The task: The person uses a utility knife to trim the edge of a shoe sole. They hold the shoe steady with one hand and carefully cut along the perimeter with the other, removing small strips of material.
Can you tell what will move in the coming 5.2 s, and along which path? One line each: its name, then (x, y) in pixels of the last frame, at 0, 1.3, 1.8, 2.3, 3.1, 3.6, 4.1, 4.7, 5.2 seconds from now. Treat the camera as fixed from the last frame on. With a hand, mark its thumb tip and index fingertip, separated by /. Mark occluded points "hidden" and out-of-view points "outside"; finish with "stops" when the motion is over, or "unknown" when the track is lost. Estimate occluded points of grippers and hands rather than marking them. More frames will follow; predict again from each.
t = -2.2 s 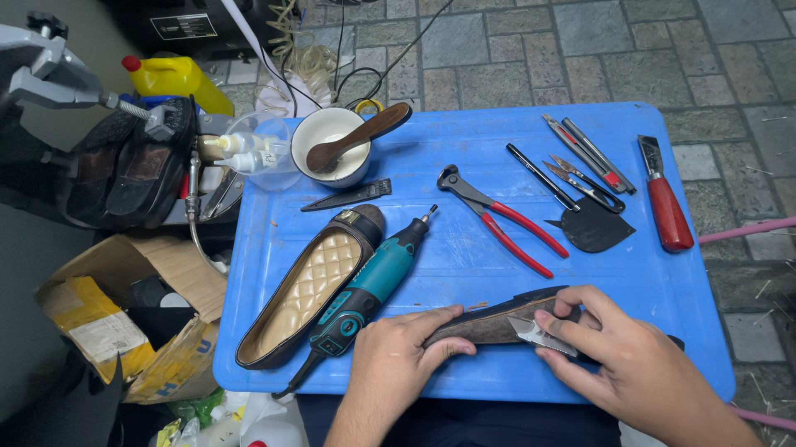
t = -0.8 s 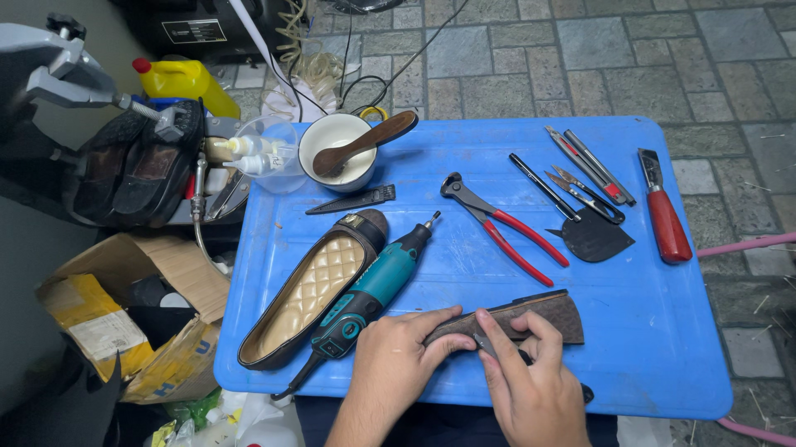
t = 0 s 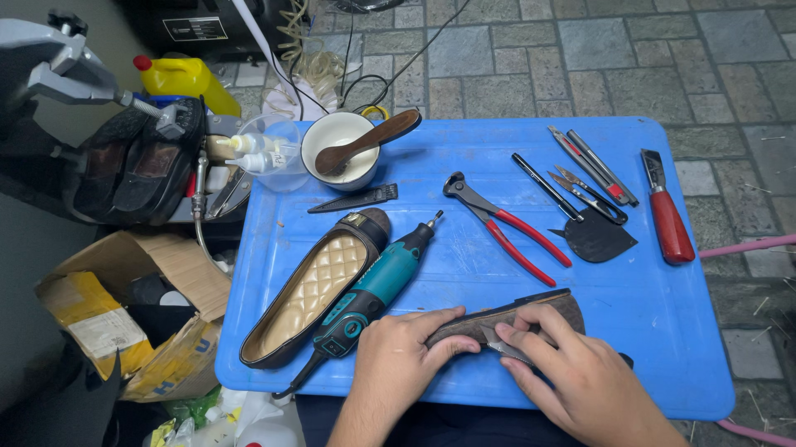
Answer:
utility knife with black and red handle: (520, 354) (509, 346) (510, 340) (501, 346) (513, 353) (524, 344) (552, 337) (557, 321) (555, 317)
left hand: (481, 348)/(461, 310) (475, 340)/(458, 309) (477, 344)/(460, 310) (473, 332)/(455, 308) (476, 344)/(458, 302) (477, 330)/(459, 304) (461, 324)/(456, 315) (466, 318)/(458, 305) (474, 299)/(466, 286)
right hand: (508, 367)/(502, 332) (495, 355)/(482, 309) (502, 356)/(476, 311) (483, 352)/(473, 308) (489, 362)/(495, 335) (481, 342)/(491, 321) (528, 347)/(531, 310) (517, 318)/(533, 287) (515, 314)/(535, 285)

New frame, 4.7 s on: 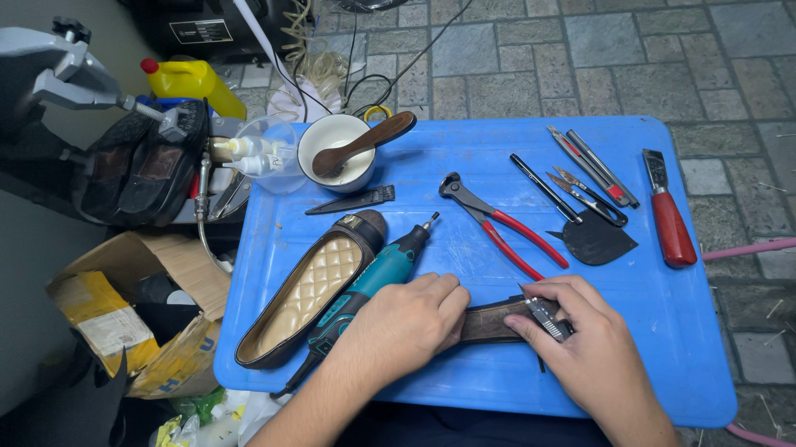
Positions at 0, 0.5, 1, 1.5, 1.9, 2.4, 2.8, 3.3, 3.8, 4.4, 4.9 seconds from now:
utility knife with black and red handle: (552, 325) (550, 322) (550, 319) (554, 314) (558, 308) (553, 313) (554, 313) (538, 338) (534, 335) (524, 332) (542, 337)
left hand: (460, 322)/(452, 309) (468, 303)/(460, 290) (470, 303)/(468, 296) (484, 307)/(482, 299) (497, 312)/(493, 302) (507, 300)/(490, 285) (486, 296)/(474, 294) (487, 287)/(473, 290) stops
right hand: (512, 323)/(529, 291) (511, 318)/(531, 288) (511, 316)/(532, 290) (512, 312)/(535, 290) (514, 312)/(535, 289) (509, 318)/(527, 296) (511, 315)/(528, 287) (518, 356)/(521, 325) (514, 348)/(515, 321) (509, 344)/(511, 320) (519, 344)/(520, 324)

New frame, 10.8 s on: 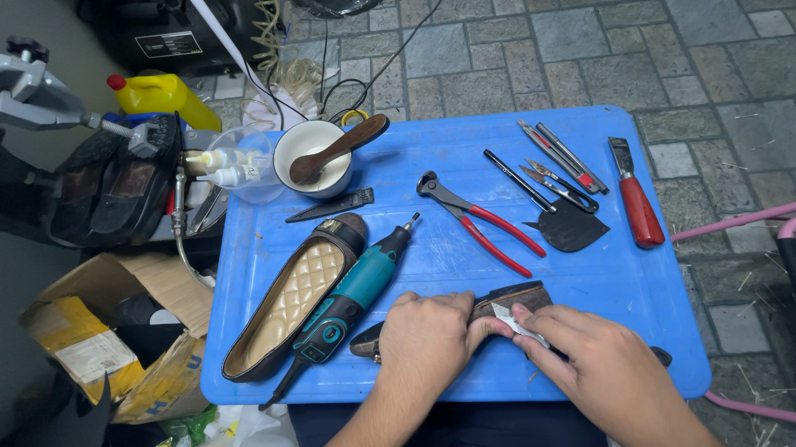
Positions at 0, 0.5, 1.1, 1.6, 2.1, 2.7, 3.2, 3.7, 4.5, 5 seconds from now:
brown flat shoe with black sole: (483, 310) (483, 312) (479, 316) (487, 312) (492, 308) (493, 308) (494, 311) (495, 308) (498, 321) (488, 320)
utility knife with black and red handle: (529, 334) (533, 338) (528, 328) (537, 335) (544, 335) (558, 324) (548, 324) (545, 322) (575, 340) (532, 341)
left hand: (509, 327)/(461, 318) (515, 339)/(464, 313) (514, 332)/(482, 294) (519, 330)/(474, 320) (528, 325)/(471, 321) (529, 336)/(485, 289) (533, 336)/(480, 306) (534, 324)/(473, 315) (518, 357)/(479, 319) (521, 359)/(478, 322)
right hand: (517, 343)/(524, 321) (526, 350)/(529, 328) (526, 340)/(515, 316) (529, 346)/(535, 329) (537, 347)/(539, 323) (553, 338)/(540, 314) (544, 338)/(530, 310) (544, 336)/(536, 312) (554, 350)/(542, 328) (528, 351)/(515, 324)

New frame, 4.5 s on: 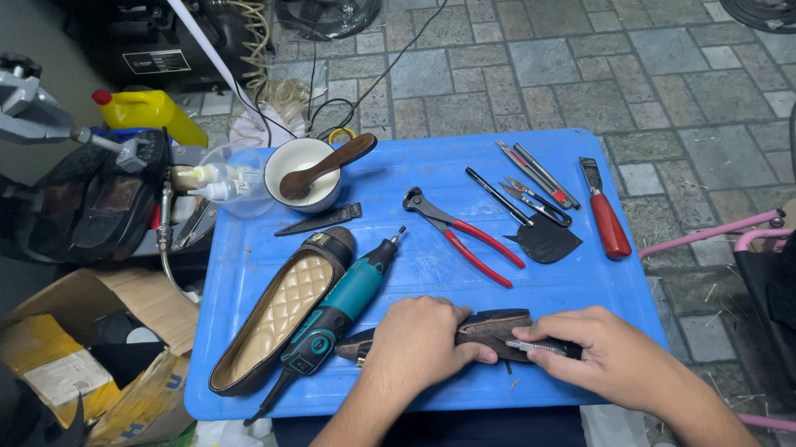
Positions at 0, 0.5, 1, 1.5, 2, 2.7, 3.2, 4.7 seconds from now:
brown flat shoe with black sole: (478, 332) (467, 331) (467, 327) (471, 324) (473, 326) (488, 335) (490, 332) (498, 326)
utility knife with black and red handle: (550, 349) (510, 350) (508, 347) (513, 342) (536, 347) (538, 317) (534, 315) (543, 304)
left hand: (496, 366)/(459, 330) (498, 368)/(458, 332) (496, 347)/(459, 334) (503, 345)/(456, 335) (505, 350)/(450, 331) (487, 323)/(480, 314) (496, 299)/(484, 302) (499, 277)/(479, 289)
right hand: (530, 358)/(519, 338) (505, 360)/(493, 334) (507, 361)/(497, 336) (514, 355)/(515, 338) (529, 359)/(526, 333) (503, 331)/(499, 305) (498, 328)/(494, 305) (515, 303)/(504, 296)

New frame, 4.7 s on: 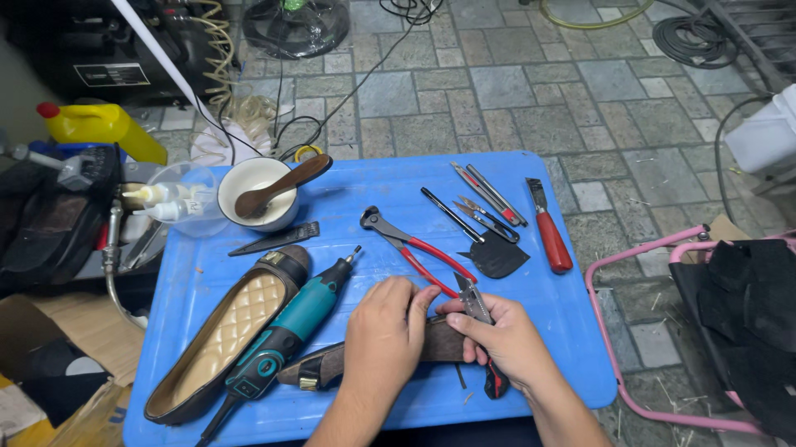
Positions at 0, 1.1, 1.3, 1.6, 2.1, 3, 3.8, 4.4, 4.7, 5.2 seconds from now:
brown flat shoe with black sole: (435, 341) (412, 336) (410, 338) (410, 334) (411, 332) (409, 334) (409, 332) (410, 332) (414, 333) (420, 328)
utility knife with black and red handle: (480, 318) (455, 334) (455, 334) (455, 340) (456, 342) (455, 343) (451, 336) (453, 345) (458, 335) (462, 330)
left hand: (432, 293)/(413, 306) (440, 356)/(401, 325) (441, 352)/(402, 319) (436, 345)/(408, 329) (429, 340)/(400, 337) (436, 346)/(393, 343) (431, 342)/(390, 341) (430, 342)/(391, 343) (439, 346)/(398, 330) (443, 338)/(409, 325)
right hand: (453, 317)/(444, 311) (443, 350)/(450, 326) (444, 351)/(455, 331) (441, 352)/(457, 335) (440, 352)/(458, 333) (443, 355)/(460, 333) (438, 349)/(454, 331) (441, 355)/(456, 337) (450, 350)/(456, 327) (450, 346)/(456, 322)

